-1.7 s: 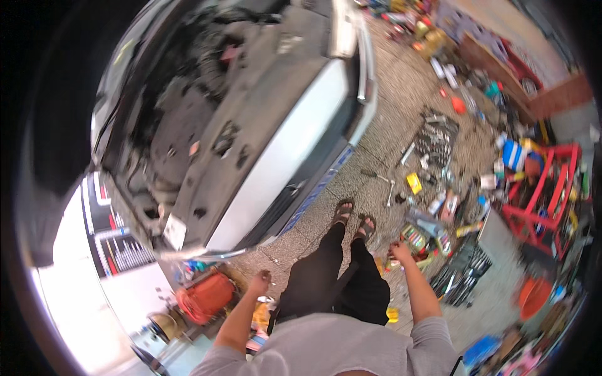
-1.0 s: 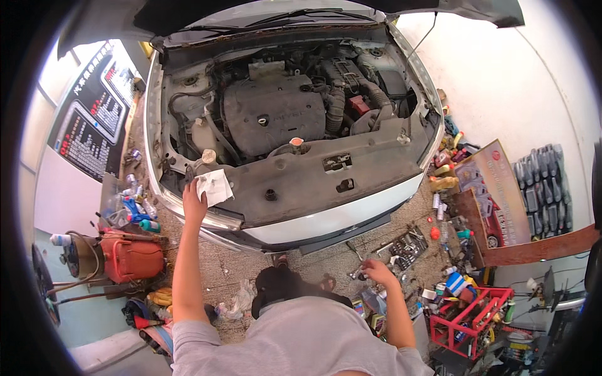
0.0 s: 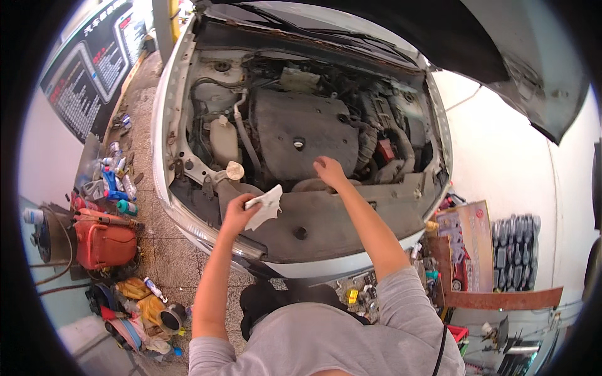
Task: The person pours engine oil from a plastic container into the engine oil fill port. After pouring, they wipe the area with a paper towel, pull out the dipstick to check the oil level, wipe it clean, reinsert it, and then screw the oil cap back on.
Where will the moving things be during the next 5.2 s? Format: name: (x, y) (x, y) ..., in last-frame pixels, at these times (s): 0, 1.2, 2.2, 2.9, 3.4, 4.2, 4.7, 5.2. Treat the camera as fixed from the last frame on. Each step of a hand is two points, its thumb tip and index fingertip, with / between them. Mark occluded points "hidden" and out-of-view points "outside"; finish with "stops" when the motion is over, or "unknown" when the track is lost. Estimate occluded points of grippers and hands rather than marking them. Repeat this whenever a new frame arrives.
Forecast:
white paper towel: (265, 206) (282, 196) (244, 244) (247, 294) (231, 325) (138, 310) (114, 305) (116, 274)
oil dipstick with ring handle: (298, 144) (298, 145) (406, 126) (199, 316) (208, 348) (173, 272) (191, 257) (244, 207)
left hand: (261, 205)/(259, 200) (275, 194)/(272, 188) (230, 240)/(238, 229) (231, 305)/(230, 279) (235, 329)/(218, 316) (136, 305)/(135, 298) (111, 303)/(110, 293) (114, 283)/(112, 268)
right hand: (314, 165)/(316, 162) (294, 146)/(301, 148) (525, 131)/(515, 139) (292, 254)/(293, 275) (279, 282)/(283, 298) (296, 210)/(291, 225) (341, 197)/(331, 213) (442, 202)/(433, 214)

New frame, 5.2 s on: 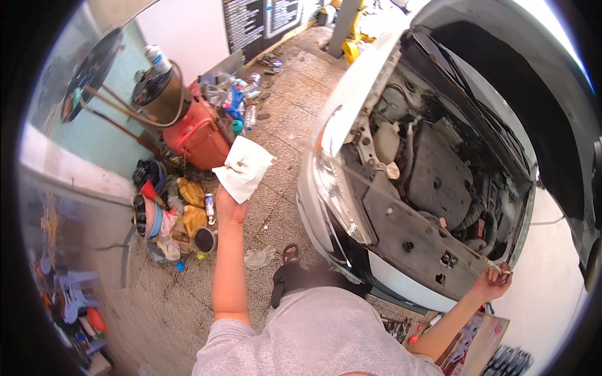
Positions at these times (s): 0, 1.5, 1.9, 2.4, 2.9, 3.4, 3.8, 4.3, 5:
white paper towel: (244, 168) (379, 202) (377, 208) (384, 204) (384, 202) (387, 202) (393, 192) (402, 195) (402, 194)
oil dipstick with ring handle: (395, 200) (499, 228) (500, 220) (505, 201) (507, 200) (508, 190) (474, 171) (473, 169) (442, 181)
left hand: (225, 174)/(233, 162) (374, 195)/(375, 194) (369, 197)/(375, 197) (374, 194)/(378, 199) (375, 195)/(378, 198) (378, 193)/(379, 198) (386, 188)/(387, 191) (395, 198)/(396, 196) (397, 197)/(398, 196)
right hand: (512, 273)/(503, 279) (544, 253)/(537, 255) (546, 238)/(539, 235) (541, 209)/(530, 211) (541, 210)/(530, 212) (530, 200)/(520, 203) (472, 170)/(473, 173) (473, 170)/(474, 176) (442, 180)/(444, 184)

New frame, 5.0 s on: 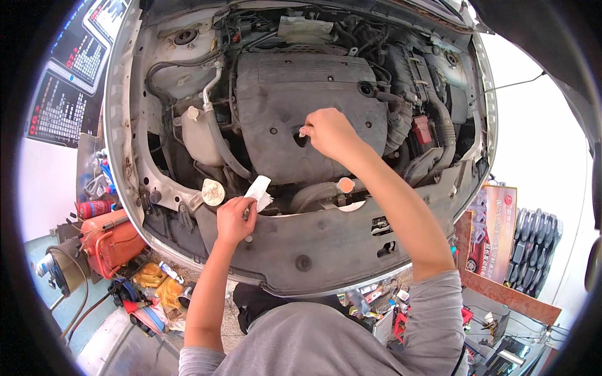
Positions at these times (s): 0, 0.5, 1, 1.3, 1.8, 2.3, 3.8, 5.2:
white paper towel: (259, 194) (257, 191) (257, 192) (257, 191) (260, 193) (259, 191) (261, 188) (250, 219)
oil dipstick with ring handle: (303, 133) (301, 137) (303, 137) (303, 137) (302, 136) (304, 134) (306, 130) (367, 144)
left hand: (253, 205)/(253, 203) (245, 203)/(245, 188) (246, 202)/(242, 183) (248, 202)/(243, 183) (250, 201)/(247, 183) (252, 198)/(248, 181) (255, 197)/(251, 182) (237, 222)/(240, 207)
right hand: (302, 131)/(311, 133) (296, 139)/(301, 137) (297, 140)/(306, 139) (298, 138)/(304, 139) (300, 136)/(303, 138) (299, 135)/(303, 139) (302, 130)/(306, 140) (524, 73)/(487, 74)

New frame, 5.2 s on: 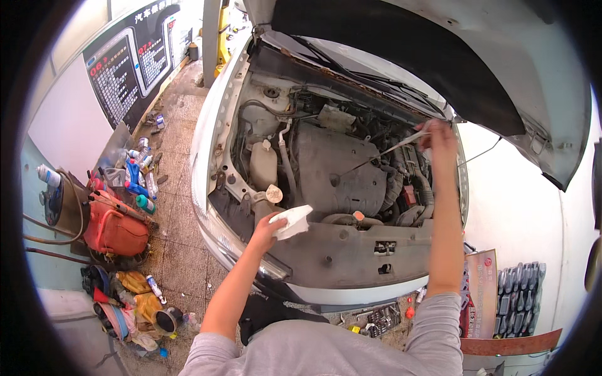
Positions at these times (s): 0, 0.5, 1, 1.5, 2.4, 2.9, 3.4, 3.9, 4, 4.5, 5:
white paper towel: (293, 222) (263, 255) (194, 258) (162, 318) (171, 332) (176, 335) (181, 343) (182, 345) (182, 344) (185, 334) (191, 272)
oil dipstick with ring handle: (386, 152) (423, 186) (271, 235) (249, 289) (259, 300) (254, 302) (254, 310) (259, 311) (259, 311) (253, 304) (272, 272)
left hand: (284, 220)/(285, 214) (248, 254)/(256, 250) (180, 278)/(186, 245) (165, 333)/(157, 308) (180, 351)/(165, 321) (184, 353)/(170, 325) (187, 358)/(173, 331) (188, 364)/(178, 332) (189, 364)/(177, 332) (194, 353)/(177, 324) (177, 291)/(173, 278)
right hand: (434, 120)/(424, 125) (547, 239)/(539, 240) (477, 232)/(471, 239) (449, 220)/(442, 206) (452, 213)/(440, 200) (459, 222)/(453, 217) (451, 217)/(442, 219) (447, 215)/(440, 217) (447, 214)/(440, 217) (450, 214)/(439, 217) (447, 242)/(434, 239)

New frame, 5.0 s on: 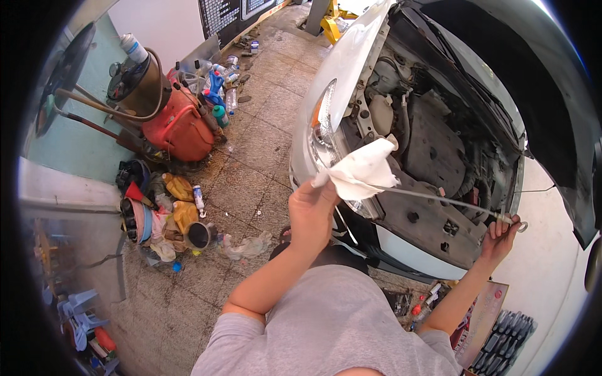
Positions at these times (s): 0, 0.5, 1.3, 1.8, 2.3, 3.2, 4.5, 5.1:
white paper towel: (362, 170) (290, 140) (363, 175) (375, 203) (381, 205) (394, 170) (394, 170) (399, 172)
oil dipstick with ring handle: (423, 196) (401, 194) (502, 223) (504, 201) (504, 191) (507, 166) (485, 164) (433, 153)
black oil filler cap: (414, 217) (414, 217) (414, 217) (414, 217) (413, 218) (411, 164) stops
left hand: (331, 186)/(330, 173) (267, 144)/(274, 145) (364, 171)/(370, 173) (396, 227)/(401, 206) (399, 230)/(402, 216) (400, 174)/(397, 160) (400, 173)/(398, 160) (405, 174)/(402, 160)
right hand: (519, 224)/(513, 219) (521, 246)/(513, 243) (536, 267)/(532, 261) (536, 230)/(530, 225) (527, 208)/(521, 205) (514, 170)/(511, 172) (488, 160)/(488, 156) (433, 152)/(432, 155)

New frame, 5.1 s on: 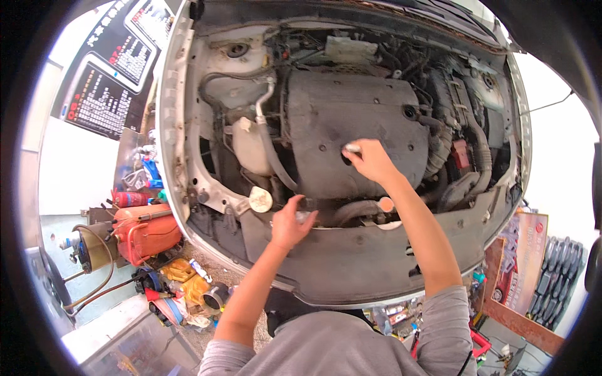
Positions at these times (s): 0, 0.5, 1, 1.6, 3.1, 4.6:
black oil filler cap: (309, 205) (307, 204) (307, 205) (305, 204) (409, 113) (407, 113)
right hand: (346, 154)/(350, 155) (347, 157)/(354, 157) (347, 157)/(350, 153) (345, 156)/(354, 150) (410, 112)/(413, 111) (406, 106)/(412, 113)

